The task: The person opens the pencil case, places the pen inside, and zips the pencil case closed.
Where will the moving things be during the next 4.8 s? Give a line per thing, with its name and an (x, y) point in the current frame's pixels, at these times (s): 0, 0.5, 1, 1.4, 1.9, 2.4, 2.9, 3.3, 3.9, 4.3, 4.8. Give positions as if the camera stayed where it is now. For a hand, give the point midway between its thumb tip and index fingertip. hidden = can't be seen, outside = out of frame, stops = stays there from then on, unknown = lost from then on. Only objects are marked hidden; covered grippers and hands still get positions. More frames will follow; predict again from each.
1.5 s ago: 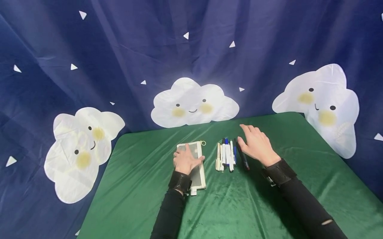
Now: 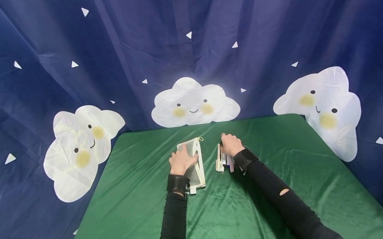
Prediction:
white marker with black cap: (224, 155) (226, 155) (228, 149) (228, 139) (220, 125) (212, 128) (204, 137) (198, 142) (195, 148) (193, 150) hidden
right hand: (222, 143) (224, 146) (226, 134) (228, 125) (224, 115) (217, 118) (208, 128) (202, 133) (197, 142) (195, 149) (194, 157)

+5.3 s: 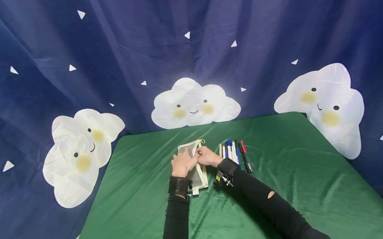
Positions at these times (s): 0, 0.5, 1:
right hand: (197, 160) (202, 152) (224, 136)

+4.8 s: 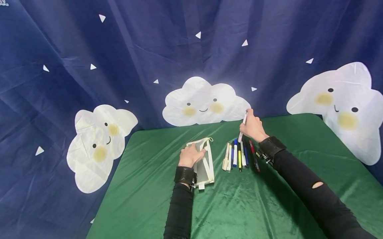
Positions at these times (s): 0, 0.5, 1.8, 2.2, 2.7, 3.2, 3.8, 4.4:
slim white pen: (242, 128) (235, 126) (213, 137) (209, 145) (205, 150) (203, 157) hidden hidden
right hand: (246, 118) (239, 116) (215, 129) (210, 136) (206, 147) (205, 155) (204, 159) (203, 157)

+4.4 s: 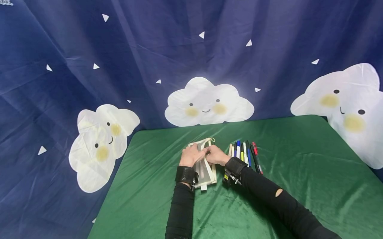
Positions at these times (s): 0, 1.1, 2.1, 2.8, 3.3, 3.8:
right hand: (205, 158) (198, 162) (193, 163) (196, 163) (200, 163) (202, 162)

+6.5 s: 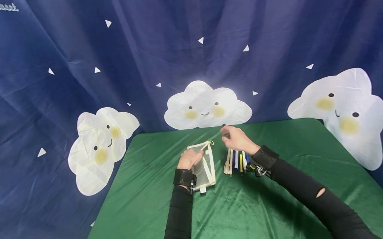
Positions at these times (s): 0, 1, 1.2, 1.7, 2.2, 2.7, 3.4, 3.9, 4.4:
red pen: (256, 161) (256, 161) (256, 161) (256, 161) (256, 160) (259, 157) (262, 140) (260, 133) (256, 128)
right hand: (222, 135) (249, 147) (252, 150) (252, 149) (255, 152) (257, 147) (262, 128) (260, 121) (256, 115)

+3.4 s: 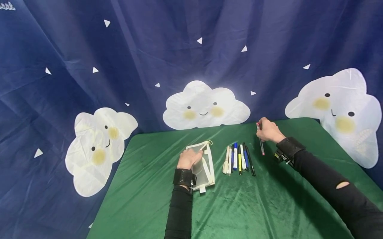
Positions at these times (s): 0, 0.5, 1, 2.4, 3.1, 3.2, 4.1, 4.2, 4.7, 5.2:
red pen: (260, 139) (259, 133) (254, 128) (222, 140) (213, 147) (212, 147) (206, 155) (205, 155) stops
right hand: (260, 128) (258, 120) (255, 115) (225, 129) (216, 136) (214, 139) (207, 146) (207, 147) (206, 152) (204, 154)

